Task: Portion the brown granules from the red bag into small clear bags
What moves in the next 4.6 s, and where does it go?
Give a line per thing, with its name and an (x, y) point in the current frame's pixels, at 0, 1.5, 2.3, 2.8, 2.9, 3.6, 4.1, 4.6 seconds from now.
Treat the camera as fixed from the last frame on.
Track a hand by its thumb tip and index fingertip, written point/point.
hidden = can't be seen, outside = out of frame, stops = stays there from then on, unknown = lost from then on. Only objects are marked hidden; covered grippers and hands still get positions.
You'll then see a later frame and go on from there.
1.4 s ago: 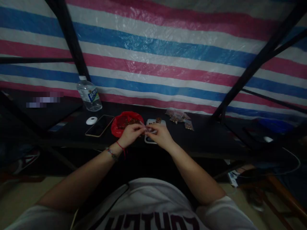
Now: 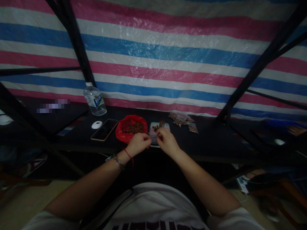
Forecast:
small clear zip bag: (153, 135) (139, 127) (135, 126) (136, 125) (136, 125) (131, 121) (138, 127) (141, 129)
portion of brown granules: (159, 126) (161, 128) (142, 123) (137, 122) (137, 122) hidden hidden hidden
left hand: (150, 141)/(151, 145) (145, 130)/(141, 122) (140, 129)/(137, 121) (140, 128)/(138, 121) (141, 129)/(138, 120) (133, 120)/(133, 115) (142, 127)/(141, 123) (143, 132)/(143, 124)
right hand: (159, 137)/(155, 136) (160, 126)/(162, 123) (144, 128)/(143, 122) (140, 126)/(137, 117) (140, 126)/(137, 117) (162, 122)/(162, 116) (162, 123)/(160, 119) unknown

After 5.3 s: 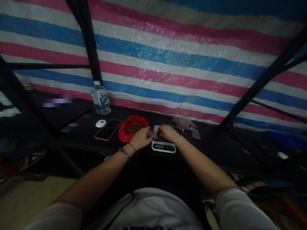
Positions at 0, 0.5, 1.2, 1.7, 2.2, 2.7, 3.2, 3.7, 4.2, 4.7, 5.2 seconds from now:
small clear zip bag: (150, 134) (154, 131) (155, 127) (154, 127) (152, 125) (146, 124) (146, 126) (149, 132) (153, 133) (165, 142) (165, 139)
left hand: (152, 137)/(153, 130) (157, 136)/(153, 131) (157, 130)/(156, 125) (157, 129)/(155, 124) (156, 127)/(153, 121) (151, 126)/(148, 118) (150, 129)/(147, 120) (154, 133)/(153, 124) (158, 138)/(156, 125) (165, 143)/(166, 141) (165, 142)/(165, 141)
right hand: (160, 133)/(158, 132) (160, 130)/(158, 129) (155, 126)/(153, 124) (157, 126)/(152, 126) (161, 122)/(156, 120) (163, 134)/(161, 133) (159, 131)/(158, 131) (150, 128)/(147, 128) (156, 137)/(154, 135) (173, 133)/(171, 133) (171, 132)/(170, 132)

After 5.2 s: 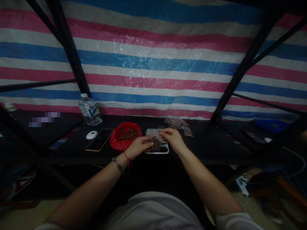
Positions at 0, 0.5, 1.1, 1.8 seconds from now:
left hand: (155, 144)/(156, 143) (155, 144)/(153, 146) (148, 136)/(148, 137) (152, 141)/(151, 142)
right hand: (159, 134)/(159, 134) (160, 133)/(160, 133) (157, 136)/(158, 136) (153, 141)/(153, 142)

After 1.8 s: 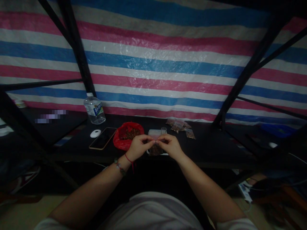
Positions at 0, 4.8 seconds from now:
pile of filled clear bags: (179, 127) (195, 141)
left hand: (155, 142)/(155, 142) (199, 157)/(194, 139)
right hand: (156, 142)/(156, 142) (195, 133)/(196, 132)

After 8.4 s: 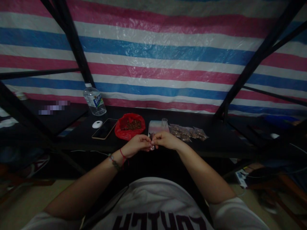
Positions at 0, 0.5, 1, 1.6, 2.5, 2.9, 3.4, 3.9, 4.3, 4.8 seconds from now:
small clear zip bag: (152, 142) (151, 142) (147, 137) (146, 126) (138, 124) (135, 123) (140, 119) (142, 125) (148, 130) (151, 138)
left hand: (153, 145)/(151, 144) (150, 145)/(151, 145) (142, 135)/(141, 139) (135, 124)/(138, 126) (141, 138)/(145, 138) (142, 136)/(145, 134) (141, 134)/(142, 131) (139, 127)/(138, 124) (143, 132)/(143, 129) (146, 135)/(146, 137)
right hand: (151, 143)/(154, 147) (152, 142)/(153, 147) (149, 141)/(152, 146) (152, 132)/(152, 129) (142, 119)/(140, 119) (141, 116)/(138, 116) (145, 115)/(143, 115) (147, 126)/(148, 125) (155, 132)/(155, 130) (157, 135)/(157, 137)

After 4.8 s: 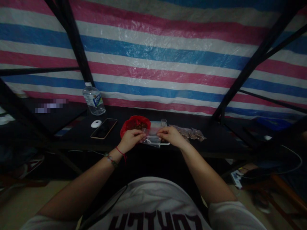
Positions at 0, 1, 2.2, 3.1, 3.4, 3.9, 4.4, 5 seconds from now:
small clear zip bag: (152, 138) (208, 137) stops
small clear zip bag: hidden hidden (147, 139) (150, 143) (148, 143) (146, 132) (150, 125) (139, 123)
left hand: (146, 135)/(145, 137) (142, 133)/(143, 133) (149, 139)/(147, 143) (151, 144)/(150, 150) (147, 143)/(147, 149) (140, 133)/(141, 139) (136, 128)/(138, 130) (135, 137)/(132, 138)
right hand: (157, 135)/(157, 137) (201, 137)/(198, 130) (146, 139)/(148, 142) (149, 140)/(151, 146) (151, 143)/(154, 146) (154, 132)/(153, 128) (153, 131)/(154, 129) (146, 120)/(146, 119)

